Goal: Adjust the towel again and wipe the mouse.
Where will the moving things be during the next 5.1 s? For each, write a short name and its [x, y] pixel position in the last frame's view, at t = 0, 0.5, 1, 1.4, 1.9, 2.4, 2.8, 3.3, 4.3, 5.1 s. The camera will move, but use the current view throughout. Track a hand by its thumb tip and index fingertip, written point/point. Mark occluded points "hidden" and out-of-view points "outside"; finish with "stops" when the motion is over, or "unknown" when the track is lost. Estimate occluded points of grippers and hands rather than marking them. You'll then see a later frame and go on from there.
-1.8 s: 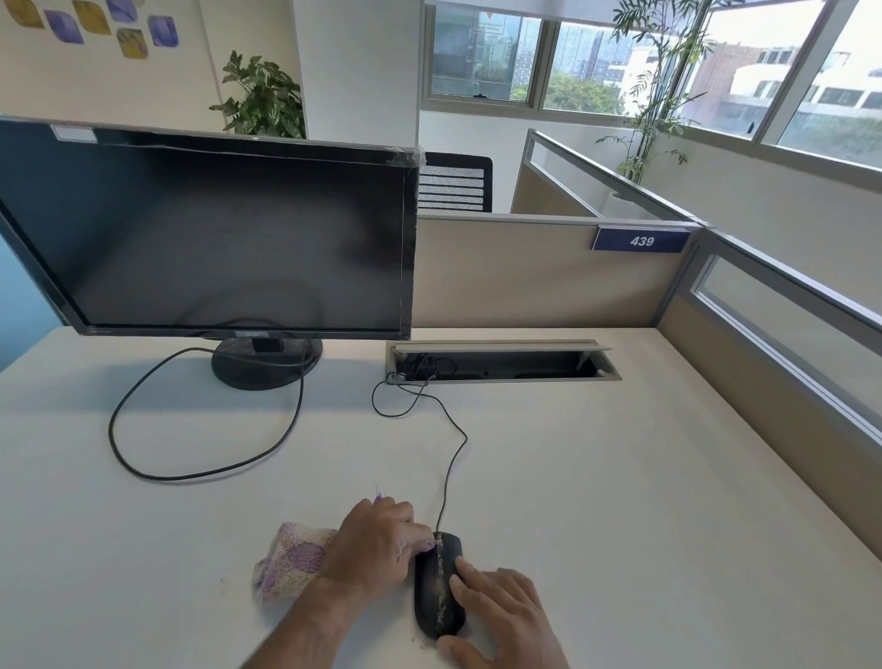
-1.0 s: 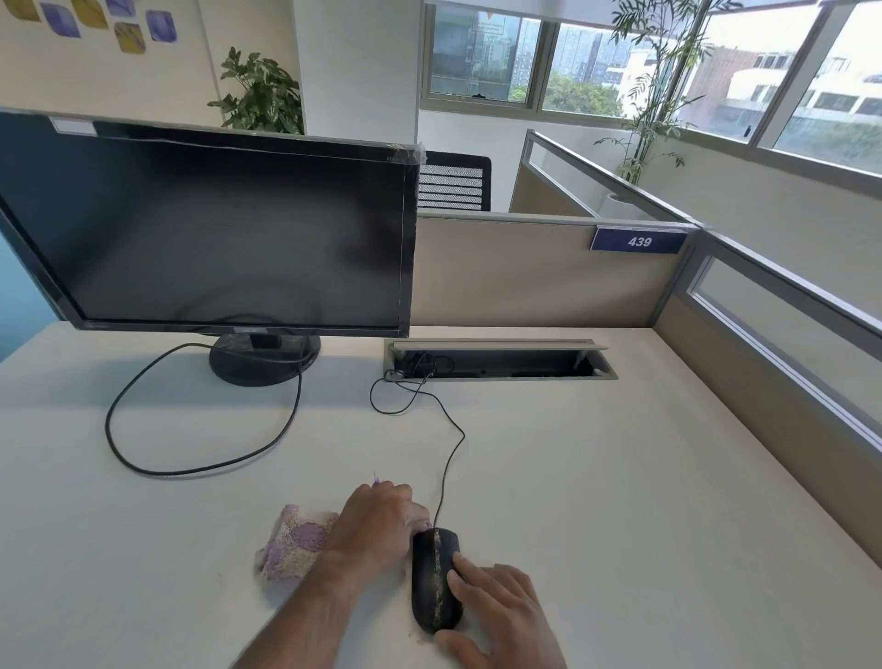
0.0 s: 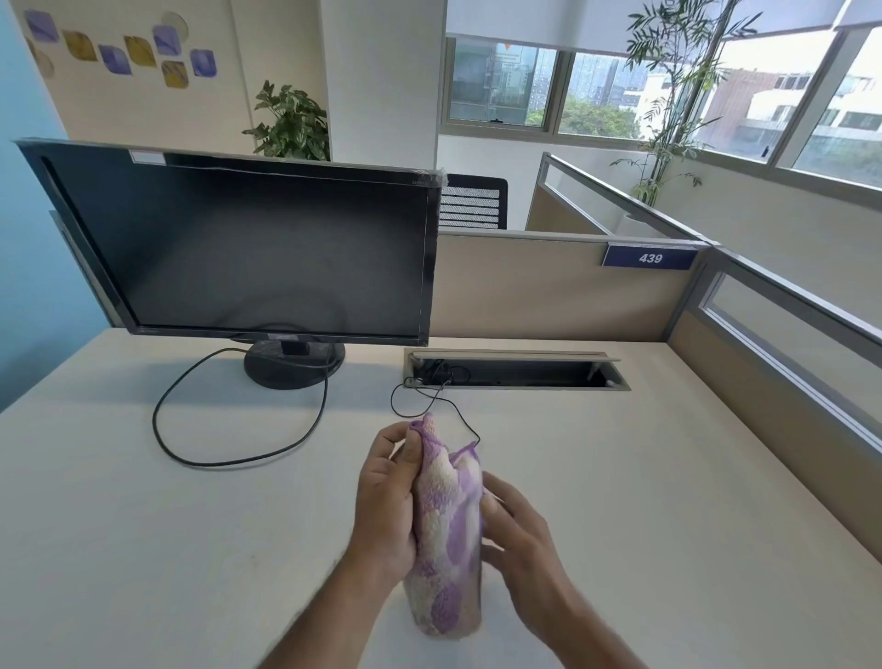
purple and cream patterned towel: [445, 531] [481, 531] [486, 546] [531, 557] [567, 597] [550, 620] [531, 623] [518, 619] [511, 617] [448, 583]
left hand: [417, 434]/[427, 437] [442, 443]/[427, 442] [484, 477]/[446, 424] [530, 501]/[514, 453] [463, 528]/[455, 517] [442, 612]/[437, 535] [442, 614]/[436, 539] [441, 611]/[436, 539] [456, 603]/[437, 526] [458, 604]/[440, 531]
right hand: [476, 506]/[465, 483] [490, 501]/[490, 461] [515, 473]/[499, 469] [520, 491]/[513, 481] [514, 534]/[511, 507] [485, 581]/[466, 567] [475, 575]/[452, 566] [467, 601]/[445, 598] [465, 578]/[450, 572] [461, 563]/[446, 568]

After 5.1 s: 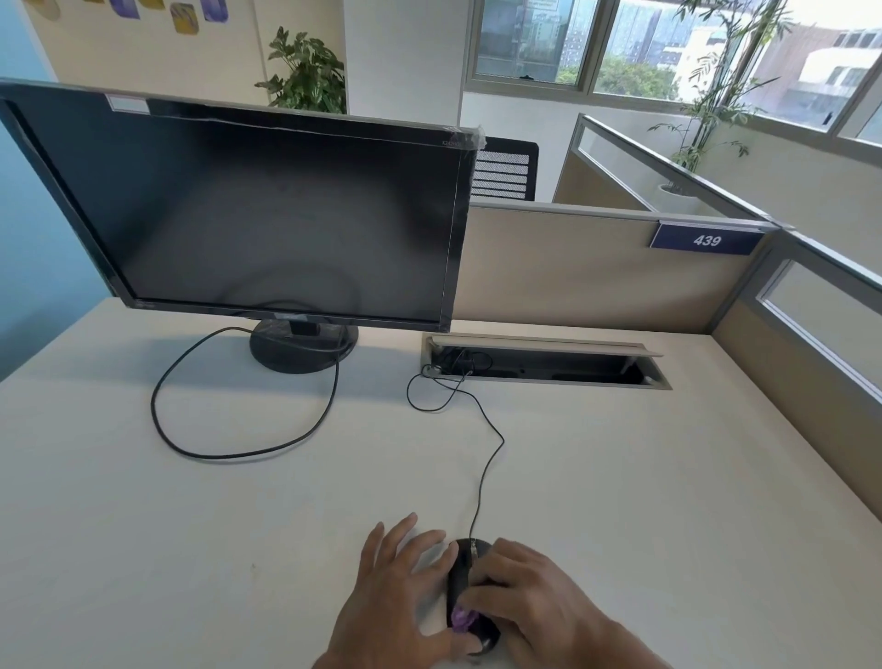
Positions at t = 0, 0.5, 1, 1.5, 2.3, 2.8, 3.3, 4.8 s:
purple and cream patterned towel: [469, 617] [539, 637] [538, 629] [534, 641] outside [536, 650] outside outside
left hand: [479, 640]/[459, 549] [478, 641]/[460, 545] [479, 643]/[454, 548] [479, 641]/[432, 517] [479, 647]/[450, 533] [482, 651]/[436, 531] [480, 653]/[439, 523] [517, 579]/[503, 516]
right hand: [484, 593]/[467, 600] [490, 554]/[467, 557] [491, 535]/[467, 530] [473, 554]/[457, 545] [499, 584]/[471, 583] [484, 543]/[456, 528] [482, 603]/[461, 582] [591, 564]/[575, 531]

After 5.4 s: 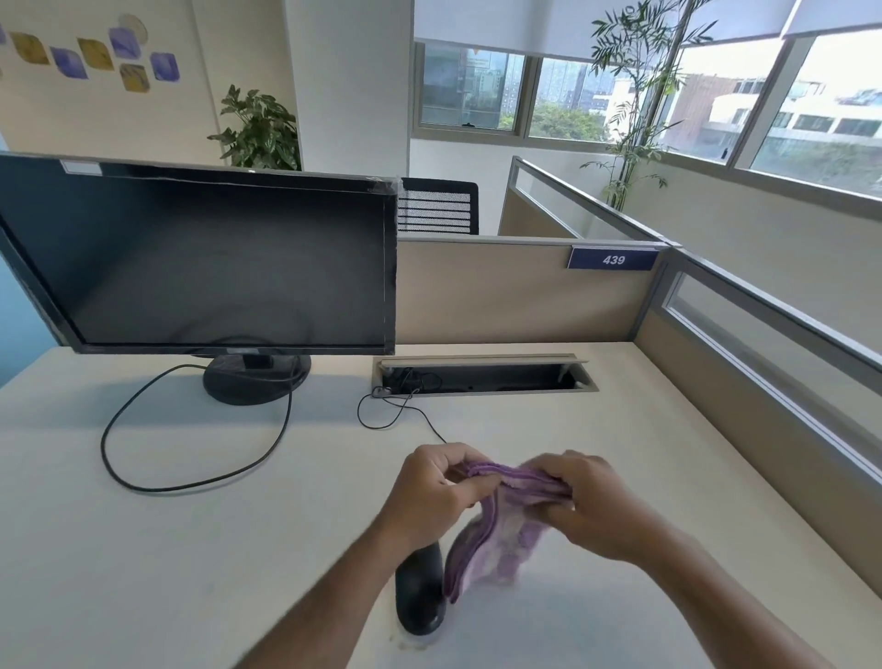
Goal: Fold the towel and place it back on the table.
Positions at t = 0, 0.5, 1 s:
purple and cream patterned towel: [499, 527] [537, 479] [523, 350]
left hand: [493, 475]/[497, 473] [517, 442]/[516, 436] [492, 360]/[506, 354]
right hand: [530, 502]/[528, 484] [559, 442]/[562, 449] [559, 367]/[541, 362]

